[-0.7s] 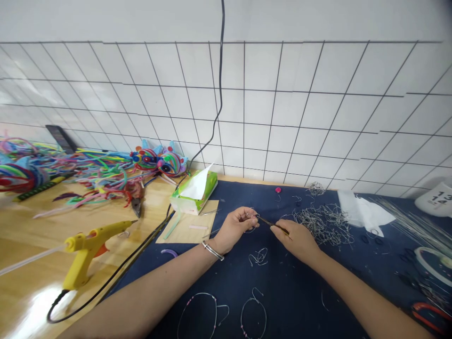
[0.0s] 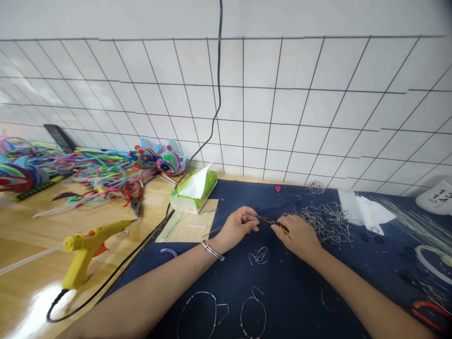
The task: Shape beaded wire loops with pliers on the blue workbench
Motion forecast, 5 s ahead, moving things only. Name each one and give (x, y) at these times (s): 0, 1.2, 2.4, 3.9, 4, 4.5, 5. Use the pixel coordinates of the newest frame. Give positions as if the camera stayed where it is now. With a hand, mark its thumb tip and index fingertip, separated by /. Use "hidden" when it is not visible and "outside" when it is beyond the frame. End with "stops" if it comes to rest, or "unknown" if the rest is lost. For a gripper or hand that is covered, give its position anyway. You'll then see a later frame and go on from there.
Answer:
left hand: (259, 222)/(257, 216) (259, 224)/(258, 218) (258, 219)/(255, 217) (256, 215)/(258, 220) (256, 215)/(258, 218) (255, 215)/(254, 218) (251, 213)/(251, 214)

